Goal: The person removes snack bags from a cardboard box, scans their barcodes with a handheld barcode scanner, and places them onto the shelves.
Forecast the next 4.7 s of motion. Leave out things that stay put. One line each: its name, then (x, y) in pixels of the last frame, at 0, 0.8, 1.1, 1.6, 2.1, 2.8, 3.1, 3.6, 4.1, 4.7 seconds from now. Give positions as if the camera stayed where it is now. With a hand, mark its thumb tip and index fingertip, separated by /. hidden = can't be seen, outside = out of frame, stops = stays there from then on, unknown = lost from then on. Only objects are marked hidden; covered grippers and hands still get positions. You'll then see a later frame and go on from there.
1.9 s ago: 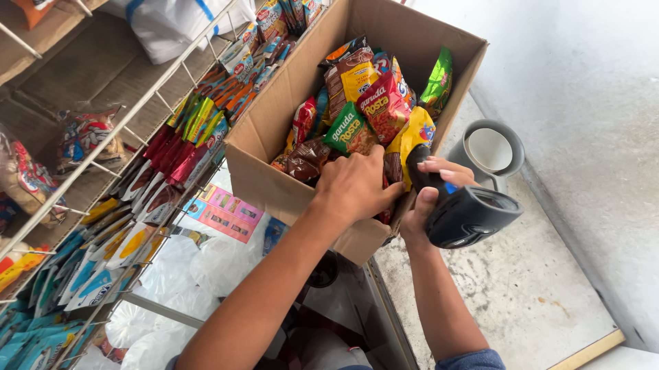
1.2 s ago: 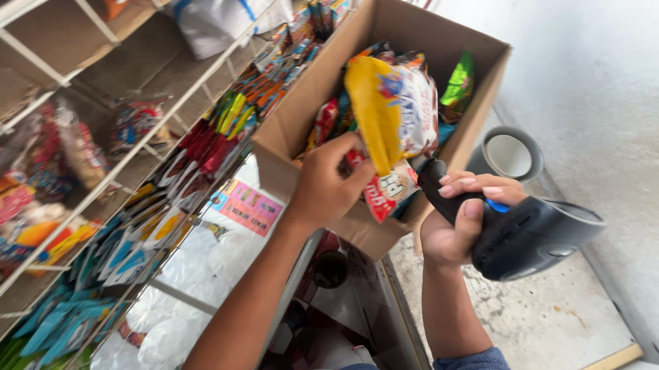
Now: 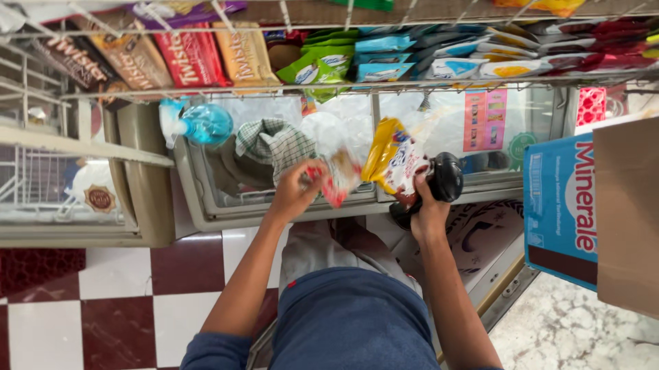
black handheld barcode scanner: (441, 181) (409, 177) (396, 180) (381, 182) (395, 173) (350, 213) (348, 212) (393, 165) (464, 117) outside
yellow and white Gery snack bag: (396, 162) (335, 160) (334, 172) (323, 163) (332, 164) (312, 152) (312, 153) (347, 137) (366, 105) outside
red and white Pilus snack bag: (339, 178) (328, 127) stops
left hand: (327, 180)/(326, 172) (323, 166)/(325, 159) (323, 169)/(326, 162) (340, 187)/(314, 162) (335, 188)/(303, 150) (316, 181)/(311, 151) (317, 180)/(313, 153) (350, 211)/(322, 173) (315, 153)/(306, 104) (507, 25)/outside
right hand: (416, 179)/(424, 167) (384, 178)/(391, 172) (369, 191)/(379, 180) (358, 193)/(359, 181) (368, 183)/(373, 173) (338, 231)/(344, 224) (335, 229)/(340, 226) (353, 185)/(365, 165) (403, 137)/(419, 96) (568, 61)/outside

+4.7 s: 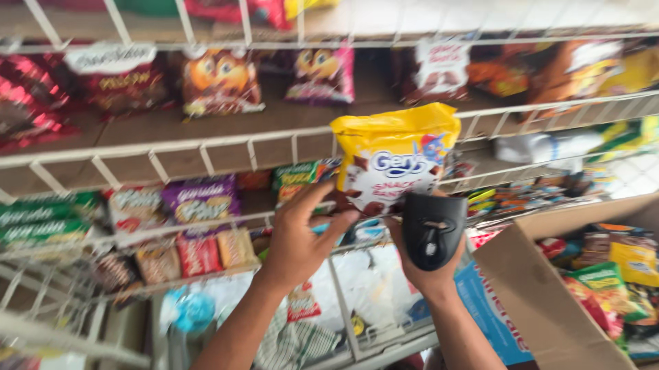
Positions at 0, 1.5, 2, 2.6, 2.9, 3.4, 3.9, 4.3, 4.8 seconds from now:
black handheld barcode scanner: (432, 230) (490, 128) (490, 107) (486, 92) (488, 120) (487, 154) (382, 294) (353, 334) (361, 340)
yellow and white Gery snack bag: (394, 162) (480, 71) (472, 69) (461, 74) (462, 75) (475, 82) hidden hidden hidden
left hand: (352, 215)/(341, 181) (437, 107)/(463, 62) (445, 115)/(458, 53) (444, 112)/(442, 47) (434, 119)/(429, 102) (441, 135)/(448, 112) (318, 296)/(320, 295) (299, 326)/(285, 315) (311, 318)/(297, 311)
right hand: (386, 221)/(416, 193) (453, 134)/(481, 100) (457, 124)/(488, 77) (457, 113)/(511, 60) (456, 124)/(481, 106) (454, 150)/(492, 119) (362, 296)/(362, 290) (340, 340)/(338, 338) (349, 346)/(348, 344)

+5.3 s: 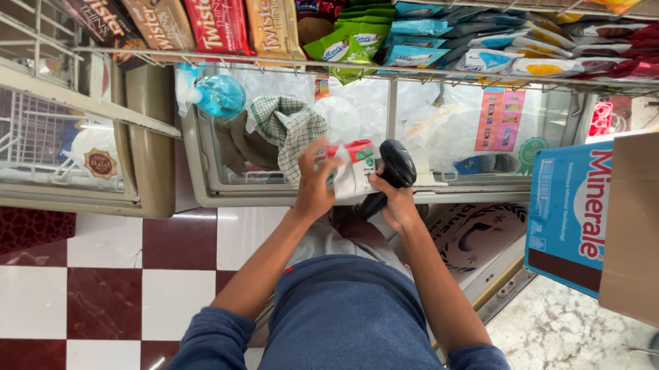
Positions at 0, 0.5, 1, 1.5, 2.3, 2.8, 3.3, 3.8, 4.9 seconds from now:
black handheld barcode scanner: (395, 168) (395, 165) (355, 188) (359, 183) (376, 123) (234, 74) (128, 21) (73, 18) (540, 242)
red and white Pilus snack bag: (352, 169) (340, 157) (311, 144) (310, 147) (321, 137) (94, 2) outside outside hidden
left hand: (348, 177)/(341, 164) (352, 184)/(348, 156) (332, 170)/(319, 142) (329, 173)/(321, 145) (307, 156)/(306, 137) (50, 38)/(6, 11) outside outside (517, 165)/(526, 163)
right hand: (371, 178)/(380, 172) (366, 183)/(377, 169) (340, 208)/(343, 204) (341, 201)/(347, 200) (339, 148)/(349, 112) (194, 117)/(217, 84) (103, 86)/(108, 34) (60, 81)/outside (531, 203)/(580, 182)

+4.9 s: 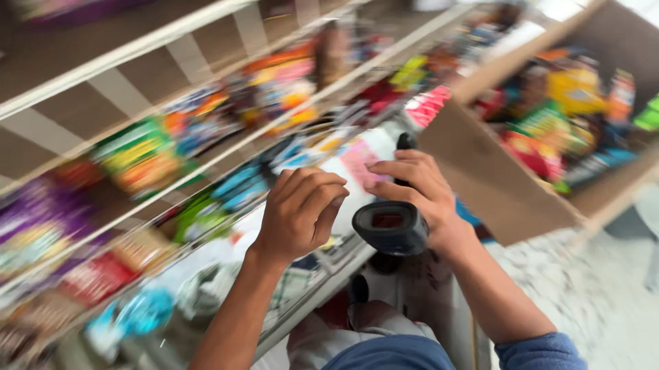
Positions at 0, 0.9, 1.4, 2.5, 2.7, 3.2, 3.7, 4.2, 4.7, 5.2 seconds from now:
black handheld barcode scanner: (391, 224) (612, 124) (586, 121) (501, 175) (413, 199) (329, 220) (305, 247) (305, 259) (331, 242) (332, 241)
red Garuda Rosta snack bag: (533, 156) (525, 138) (528, 131) (400, 213) (345, 247) (258, 309) (247, 315) (258, 293) (285, 266) (283, 267)
green Garuda Rosta snack bag: (544, 125) (544, 125) (541, 92) (422, 172) (358, 212) (285, 240) (256, 240) stops
left hand: (343, 195)/(342, 194) (485, 164)/(522, 117) (493, 144)/(510, 128) (383, 246)/(390, 201) (344, 269)/(345, 233) (265, 315)/(264, 292) (250, 307)/(259, 295) (272, 295)/(238, 287) (307, 281)/(289, 259) (308, 283)/(296, 260)
right hand: (372, 206)/(373, 182) (569, 136)/(578, 115) (548, 136)/(556, 124) (454, 195)/(465, 157) (385, 221)/(393, 182) (314, 234)/(315, 219) (296, 264)/(297, 258) (292, 283)/(295, 272) (317, 262)/(320, 250) (320, 265)/(318, 250)

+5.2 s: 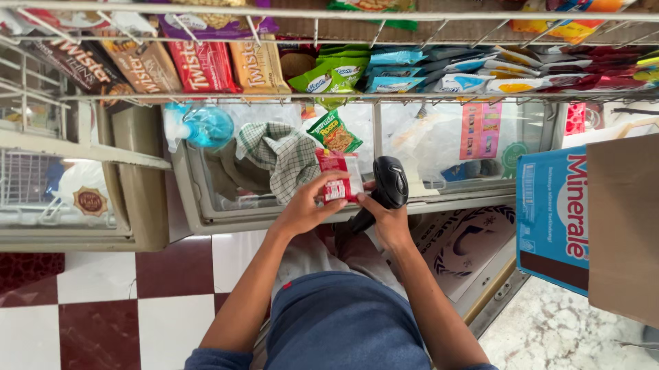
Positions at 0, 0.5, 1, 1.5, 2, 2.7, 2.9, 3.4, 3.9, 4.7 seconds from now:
black handheld barcode scanner: (388, 185) (354, 205) (362, 197) (379, 159) (420, 122) (343, 35) (316, 36) (317, 41) (313, 36) (373, 156)
red Garuda Rosta snack bag: (340, 176) (324, 157) (327, 154) (343, 146) (360, 91) outside outside outside outside outside
left hand: (346, 204)/(348, 178) (337, 184)/(333, 155) (336, 184)/(337, 155) (342, 206)/(331, 171) (321, 133)/(309, 104) outside outside outside outside (327, 165)/(319, 145)
right hand: (362, 197)/(369, 184) (340, 223)/(343, 220) (341, 214)/(346, 209) (340, 177)/(352, 156) (359, 127)/(380, 100) (295, 53)/outside (281, 61)/outside (297, 72)/outside (299, 71)/outside (349, 163)/(355, 153)

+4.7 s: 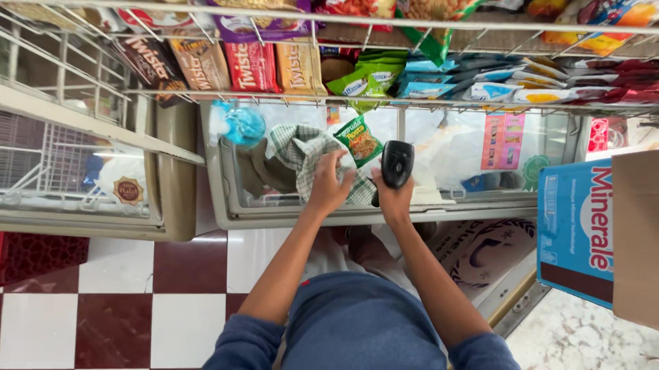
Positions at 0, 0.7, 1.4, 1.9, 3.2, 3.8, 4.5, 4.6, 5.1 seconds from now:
black handheld barcode scanner: (396, 165) (401, 173) (404, 194) (434, 186) (339, 189) (361, 176) (363, 176) (373, 173) (386, 176)
green Garuda Rosta snack bag: (358, 141) (375, 159) (378, 183) (391, 172) (296, 174) (324, 176) (330, 181) (335, 182) (351, 159)
green and white checkered cloth: (306, 154) (306, 154) (306, 154) (306, 154) (306, 154) (320, 151) (332, 152) (334, 153) (328, 146)
left hand: (352, 171)/(346, 152) (361, 172)/(360, 165) (363, 185)/(358, 164) (377, 196)/(383, 170) (301, 180)/(304, 172) (336, 192)/(337, 169) (338, 192)/(335, 170) (341, 197)/(338, 175) (348, 179)/(343, 164)
right hand: (373, 171)/(379, 162) (375, 174)/(379, 174) (379, 198)/(384, 187) (402, 189)/(411, 181) (328, 204)/(332, 196) (343, 190)/(346, 182) (348, 189)/(350, 185) (355, 183)/(356, 181) (360, 186)/(368, 175)

